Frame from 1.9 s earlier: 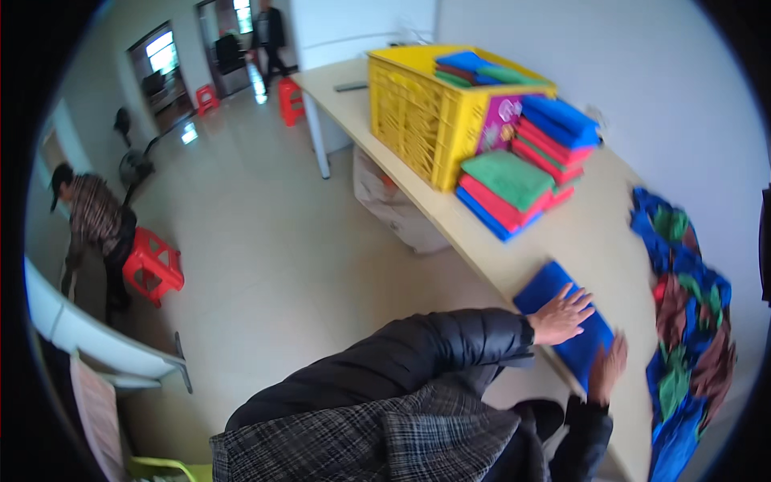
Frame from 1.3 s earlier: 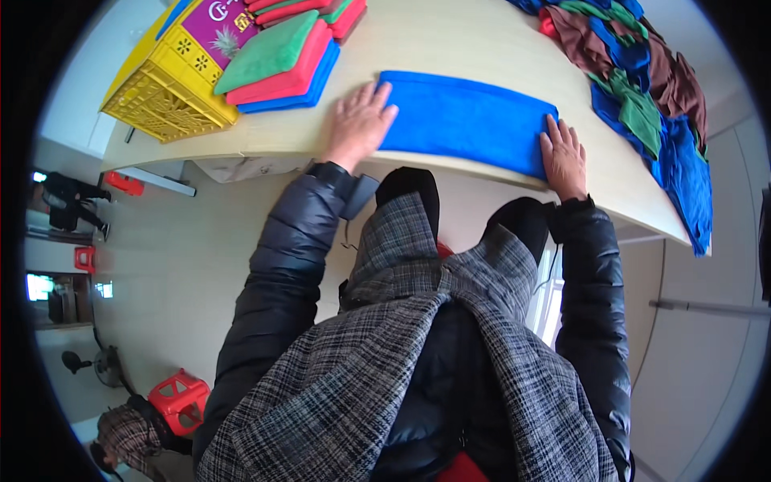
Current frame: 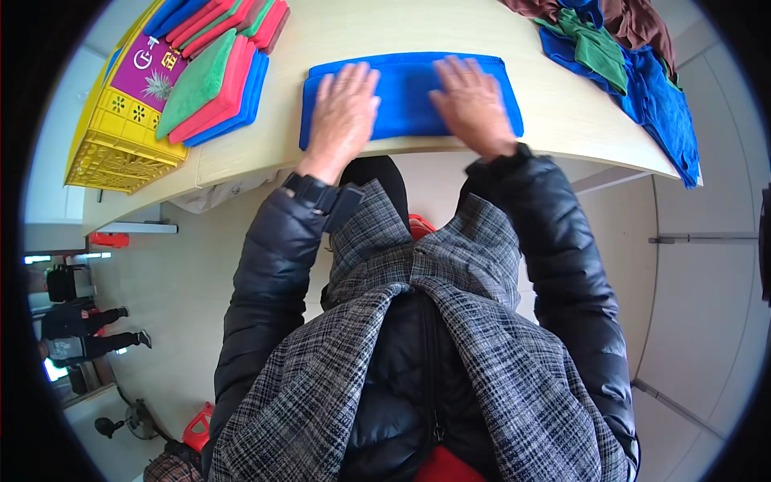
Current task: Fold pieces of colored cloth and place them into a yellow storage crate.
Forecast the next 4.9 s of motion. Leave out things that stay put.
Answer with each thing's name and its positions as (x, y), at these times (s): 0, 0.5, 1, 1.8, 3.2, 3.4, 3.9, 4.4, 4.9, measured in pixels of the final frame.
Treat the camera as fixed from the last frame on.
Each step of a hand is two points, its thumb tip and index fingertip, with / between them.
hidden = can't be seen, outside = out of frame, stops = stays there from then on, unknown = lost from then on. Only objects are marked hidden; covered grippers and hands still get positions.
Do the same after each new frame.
left hand: (376, 99)/(370, 71) (356, 84)/(346, 60) (391, 78)/(387, 53) (330, 92)/(313, 97) (439, 80)/(419, 82) (444, 77)/(424, 84) (383, 106)/(382, 81) (382, 111)/(379, 78) (377, 138)/(368, 108)
right hand: (435, 93)/(442, 63) (451, 74)/(463, 50) (416, 76)/(423, 50) (393, 115)/(413, 71) (359, 190)/(361, 168) (365, 177)/(364, 152) (366, 189)/(365, 146) (391, 104)/(406, 72) (390, 102)/(407, 69)

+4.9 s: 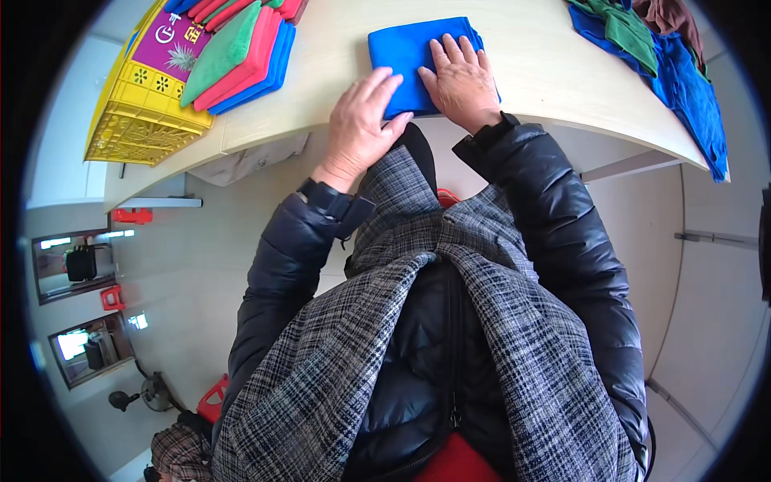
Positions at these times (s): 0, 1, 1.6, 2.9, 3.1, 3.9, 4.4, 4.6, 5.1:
left hand: (407, 101)/(398, 72) (399, 93)/(401, 73) (388, 109)/(397, 80) (419, 60)/(408, 34) (428, 62)/(417, 35) (397, 77)/(376, 65) (428, 56)/(429, 29) (426, 47)/(421, 22) (443, 52)/(444, 28)
right hand: (420, 69)/(437, 38) (440, 85)/(431, 58) (465, 84)/(451, 57) (424, 66)/(436, 36) (424, 61)/(434, 30) (442, 44)/(456, 23) unknown

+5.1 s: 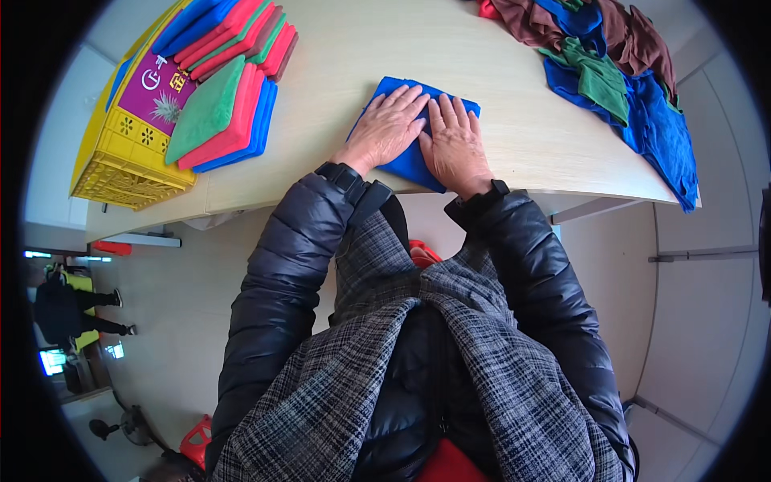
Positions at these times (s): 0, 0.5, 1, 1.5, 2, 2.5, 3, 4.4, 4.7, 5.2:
blue cloth: (417, 131) (418, 135) (419, 132) (413, 129) (407, 131) (407, 129) (404, 127) (412, 119) (400, 119) (410, 122)
left hand: (420, 123)/(422, 96) (419, 109)/(408, 82) (383, 117)/(371, 91) (405, 145)/(398, 114) (409, 142)/(401, 110) (446, 181)/(443, 145) (392, 175)/(386, 150) (400, 172)/(391, 150) (389, 171)/(380, 144) (395, 175)/(391, 147)
right hand: (420, 132)/(435, 101) (424, 137)/(447, 106) (452, 144)/(466, 114) (416, 121)/(419, 94) (439, 121)/(445, 92) (435, 121)/(437, 94) (427, 154)/(431, 111) (471, 139)/(452, 112) (464, 137)/(443, 108) (475, 145)/(459, 115)

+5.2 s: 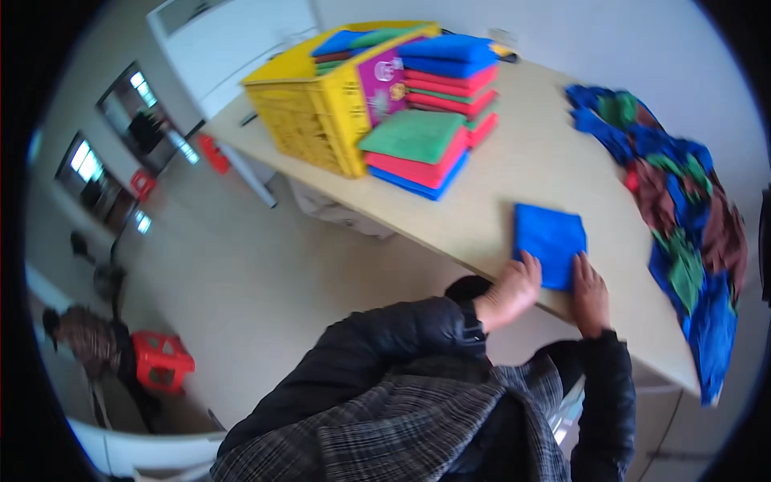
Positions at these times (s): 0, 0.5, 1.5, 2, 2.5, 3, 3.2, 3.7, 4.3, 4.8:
left hand: (521, 277)/(530, 256) (521, 277)/(529, 255) (539, 255)/(540, 223) (526, 267)/(532, 240) (529, 267)/(534, 238) (525, 267)/(532, 240) (524, 261)/(532, 236) (532, 243)/(538, 218) (547, 261)/(551, 231) (538, 274)/(541, 240)
right hand: (581, 284)/(582, 257) (596, 289)/(586, 261) (547, 249)/(558, 225) (524, 259)/(539, 237) (566, 263)/(580, 243) (541, 254)/(554, 232) (560, 249)/(573, 230) (547, 233)/(558, 213) (557, 248)/(570, 228) (559, 257)/(574, 239)

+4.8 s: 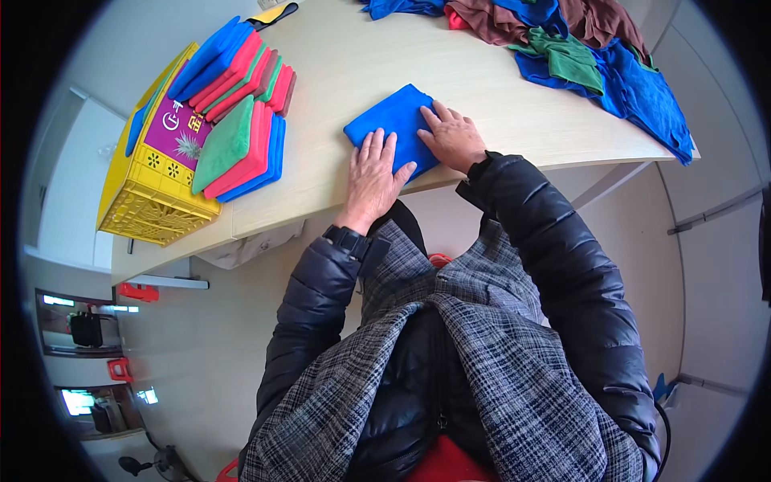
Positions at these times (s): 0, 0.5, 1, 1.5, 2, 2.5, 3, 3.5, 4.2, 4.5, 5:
blue cloth: (400, 133) (397, 153) (401, 150) (385, 164) (371, 207) (203, 127) (214, 134) stops
left hand: (409, 164)/(391, 134) (392, 157)/(381, 131) (397, 152)/(386, 127) (347, 213)/(348, 205) (342, 215)/(355, 202) (178, 142)/(193, 133) (190, 142)/(202, 135) (191, 161)/(216, 160) (281, 204)/(278, 199) (286, 192)/(281, 186) (287, 207)/(280, 194)
right hand: (421, 134)/(425, 108) (401, 151)/(402, 122) (400, 143)/(406, 115) (394, 167)/(398, 135) (403, 185)/(395, 154) (456, 148)/(456, 129) (455, 150)/(458, 131) unknown

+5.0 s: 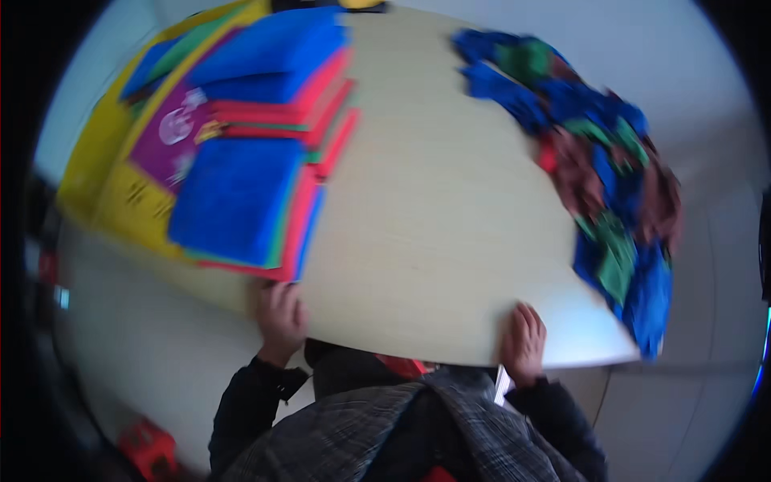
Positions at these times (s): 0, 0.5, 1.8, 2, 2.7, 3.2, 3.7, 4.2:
blue cloth: (236, 199) (236, 199) (236, 198) (255, 213) (232, 213) (236, 221) (235, 218) (237, 209)
stack of folded green, red and blue cloths: (271, 229) (271, 229) (247, 243) (263, 260) (245, 266) stops
left hand: (300, 304)/(297, 285) (284, 309)/(279, 286) (219, 248)/(244, 239) (230, 254)/(255, 250) (240, 224)/(233, 232) (239, 223)/(241, 221) (232, 210)/(248, 218) (237, 196)/(250, 206)
right hand: (511, 335)/(519, 312) (484, 340)/(497, 304) (330, 188)/(321, 213) (346, 209)/(331, 226) (356, 215)/(332, 222) (318, 217)/(346, 217) (317, 217)/(329, 233) (322, 193)/(318, 225)

